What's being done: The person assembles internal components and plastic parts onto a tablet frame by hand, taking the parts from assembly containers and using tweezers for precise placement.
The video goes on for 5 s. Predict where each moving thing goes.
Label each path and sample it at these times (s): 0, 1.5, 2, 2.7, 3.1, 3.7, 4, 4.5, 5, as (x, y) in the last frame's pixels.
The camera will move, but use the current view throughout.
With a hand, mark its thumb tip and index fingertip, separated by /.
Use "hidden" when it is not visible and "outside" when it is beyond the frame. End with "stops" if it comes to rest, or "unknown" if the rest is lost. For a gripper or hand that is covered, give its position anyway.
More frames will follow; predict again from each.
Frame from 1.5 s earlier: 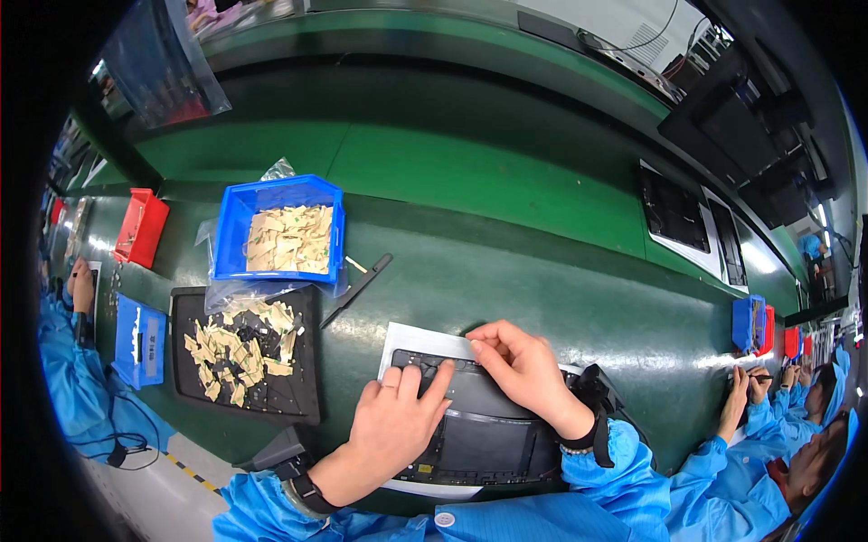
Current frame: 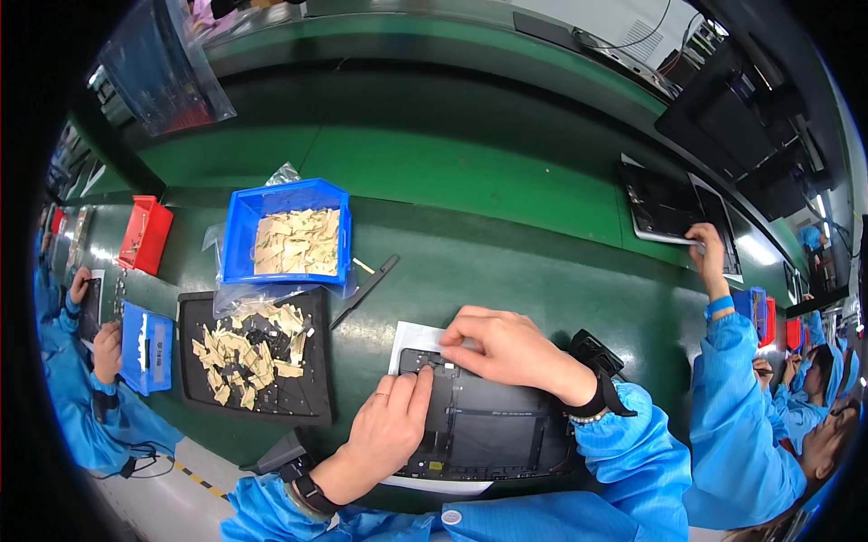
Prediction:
black tablet frame: (481, 423) (481, 423) (481, 423) (478, 415) (474, 453) (477, 186) (422, 118) stops
white protective sheet: (414, 336) (414, 336) (414, 336) (414, 336) (436, 505) (468, 309) (434, 176) stops
left hand: (416, 408)/(426, 369) (428, 403)/(429, 389) (412, 402)/(409, 386) (397, 373)/(381, 344) (403, 433)/(393, 412) (285, 198)/(278, 161) (214, 267)/(219, 263) (300, 356)/(282, 336) (364, 408)/(370, 403)
right hand: (449, 356)/(449, 349) (443, 357)/(449, 350) (457, 349)/(456, 343) (463, 345)/(469, 337) (524, 432)/(535, 368) (596, 192)/(589, 187) (595, 140)/(601, 141) (449, 317)/(445, 304) (398, 400)/(380, 371)

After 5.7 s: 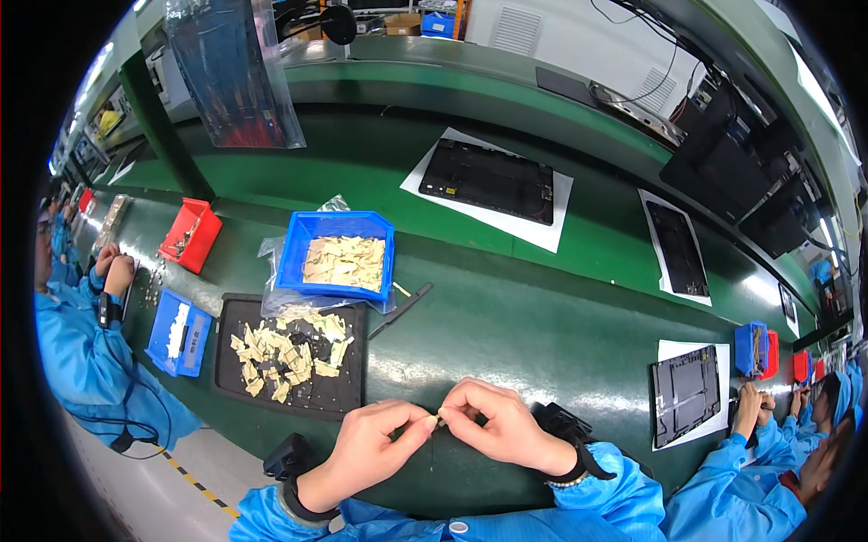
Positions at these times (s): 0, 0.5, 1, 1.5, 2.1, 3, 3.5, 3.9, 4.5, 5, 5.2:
black tablet frame: (675, 248) (675, 248) (675, 248) (675, 248) (675, 248) (675, 248) (675, 248) (675, 248) (675, 248) (675, 248) (638, 225)
white protective sheet: (670, 289) (670, 289) (670, 289) (670, 289) (670, 289) (670, 289) (670, 289) (670, 289) (670, 289) (670, 289) (596, 249)
small black and gold adhesive component: (438, 419) (437, 403) (436, 389) (438, 372) (434, 372) (433, 371) (422, 396) (421, 396) (406, 396) (455, 446) (463, 447)
left hand: (432, 425)/(431, 423) (422, 416)/(422, 402) (425, 399)/(425, 389) (425, 378)/(424, 364) (425, 378)/(427, 369) (423, 383)/(420, 368) (403, 402)/(408, 393) (397, 414)/(410, 398) (394, 407)/(394, 396) (442, 450)/(444, 443) (449, 450)/(451, 444)
right hand: (444, 417)/(434, 408) (448, 413)/(446, 406) (437, 399)/(442, 395) (441, 379)/(444, 370) (436, 383)/(439, 373) (440, 375)/(443, 370) (433, 396)/(425, 405) (430, 401)/(426, 407) (375, 263)/(384, 257) (640, 258)/(657, 259) (640, 262)/(647, 265)

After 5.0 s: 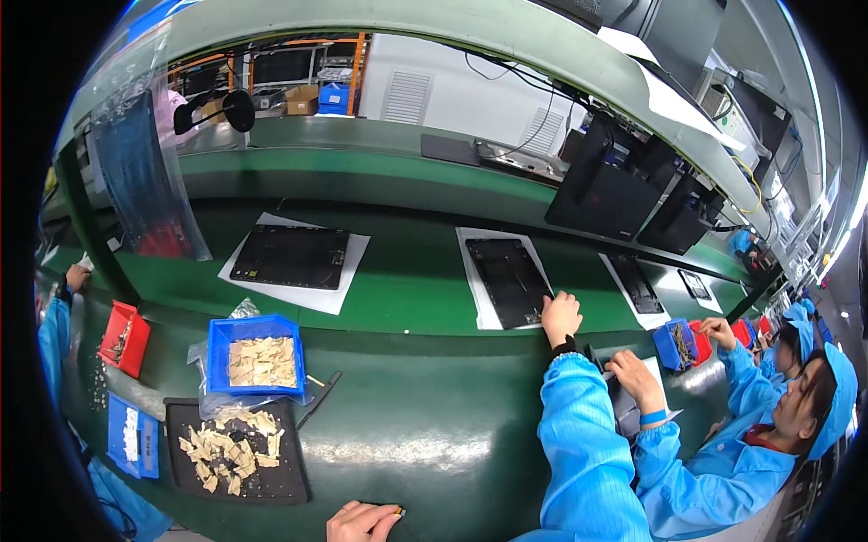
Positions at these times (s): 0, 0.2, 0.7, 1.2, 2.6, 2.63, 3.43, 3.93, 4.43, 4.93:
black tablet frame: (510, 282) (508, 283) (480, 296) (440, 503) (426, 485) stops
white protective sheet: (487, 317) (473, 314) (533, 298) (340, 511) (359, 427) stops
small black and gold adhesive component: (401, 511) (409, 510) (357, 495) (260, 471) (400, 491) (401, 491) (398, 449) (392, 448) stops
left hand: (391, 516)/(391, 510) (398, 515)/(398, 510) (346, 497)/(345, 494) (255, 474)/(256, 467) (402, 502)/(384, 481) (403, 503)/(384, 482) (378, 490)/(380, 464) (374, 486)/(378, 460) unknown
right hand: (542, 298)/(559, 294) (544, 302)/(552, 302) (559, 308)/(562, 295) (501, 442)/(491, 435) (415, 493)/(413, 487) (416, 495)/(414, 489) (408, 446)/(416, 445) (405, 448)/(412, 450) stops

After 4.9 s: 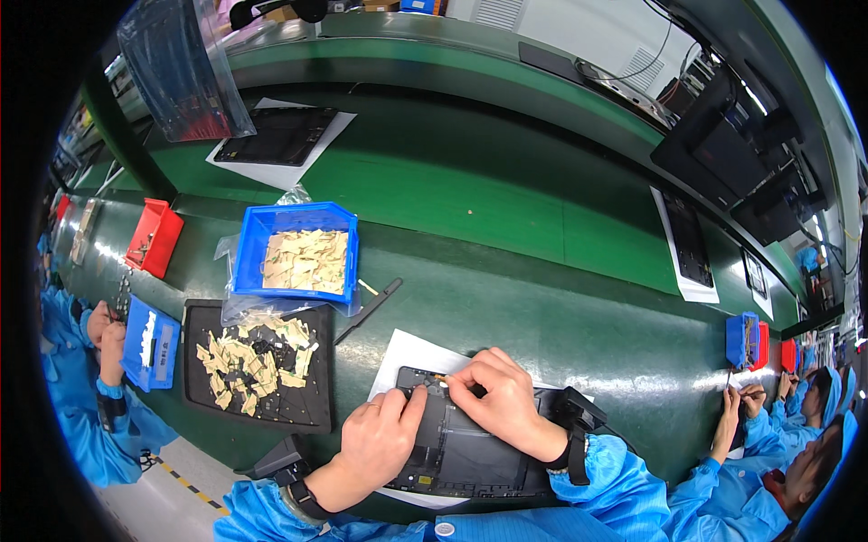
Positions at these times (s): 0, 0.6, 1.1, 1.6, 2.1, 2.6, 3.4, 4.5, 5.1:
black tablet frame: (471, 438) (471, 438) (471, 438) (471, 438) (471, 438) (471, 438) (471, 438) (484, 442) (524, 455)
white protective sheet: (410, 350) (410, 350) (410, 350) (410, 350) (410, 350) (410, 350) (410, 350) (404, 355) (502, 349)
left hand: (410, 421)/(419, 389) (411, 416)/(427, 387) (413, 416)/(426, 383) (408, 417)/(424, 383) (411, 415)/(443, 383) (408, 421)/(431, 382) (412, 418)/(412, 403) (416, 375)/(377, 318) (297, 367)/(284, 320)
right hand: (454, 382)/(461, 385) (450, 382)/(462, 385) (452, 381)/(463, 385) (462, 381)/(462, 369) (486, 379)/(466, 375) (486, 381)/(466, 378) (439, 371)/(452, 366) (456, 364)/(466, 354) (620, 399)/(575, 380)

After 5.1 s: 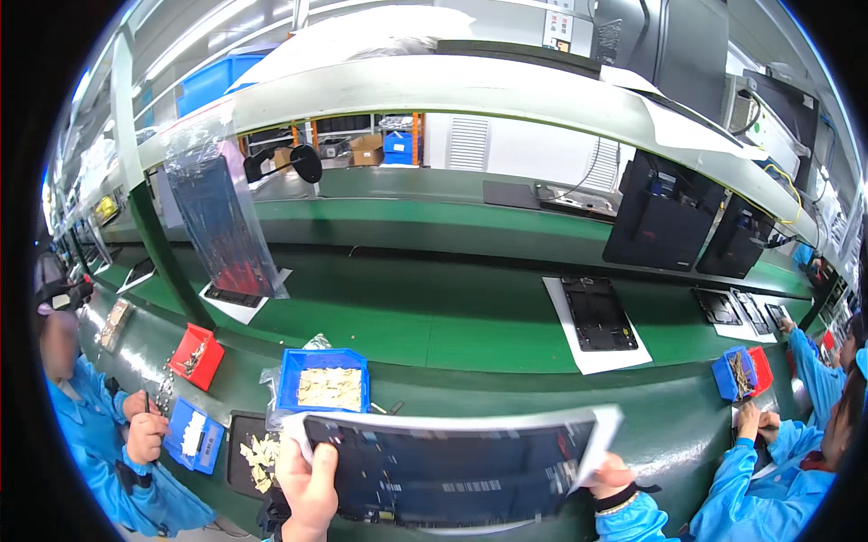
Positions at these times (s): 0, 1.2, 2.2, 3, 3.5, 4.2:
black tablet frame: (448, 469) (354, 315) stops
white protective sheet: (441, 421) (354, 343) stops
small black and gold adhesive component: hidden hidden (275, 431) (418, 490) (422, 500) (414, 487)
left hand: (324, 449)/(316, 420) (301, 455)/(301, 447) (272, 440)/(275, 438) (405, 493)/(418, 490) (419, 506)/(416, 502) (402, 497)/(403, 484)
right hand: (582, 459)/(542, 455) (459, 441)/(455, 438) (453, 442)/(447, 436) (416, 500)/(420, 500) (418, 494)/(416, 486) (421, 495)/(421, 488)

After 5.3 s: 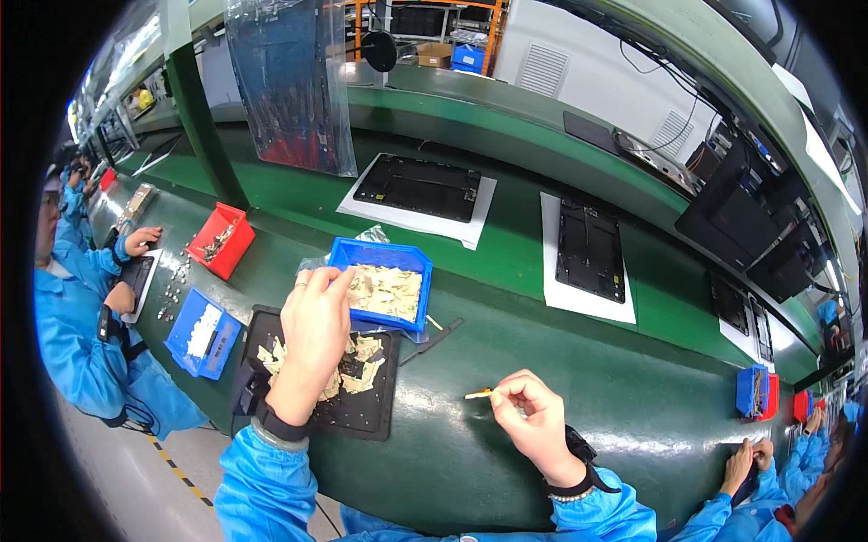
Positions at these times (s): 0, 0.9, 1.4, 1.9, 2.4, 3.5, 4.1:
black tablet frame: (590, 251) (590, 251) (590, 251) (590, 251) (590, 251) (528, 233) (526, 228)
white protective sheet: (587, 304) (587, 304) (587, 304) (587, 304) (587, 304) (513, 285) (509, 277)
small black and gold adhesive component: (479, 394) (456, 418) (451, 422) (429, 413) (428, 421) (463, 471) (463, 467)
left hand: (342, 291)/(348, 283) (434, 426)/(443, 415) (427, 430)/(439, 422) (418, 423)/(421, 412) (409, 431)/(420, 417) (454, 475)/(456, 464) (452, 470)/(453, 459)
right hand: (492, 401)/(493, 400) (462, 427)/(457, 433) (458, 427)/(453, 438) (440, 420)/(435, 423) (434, 422)/(427, 427) (561, 268)/(571, 268) (566, 256)/(561, 258)

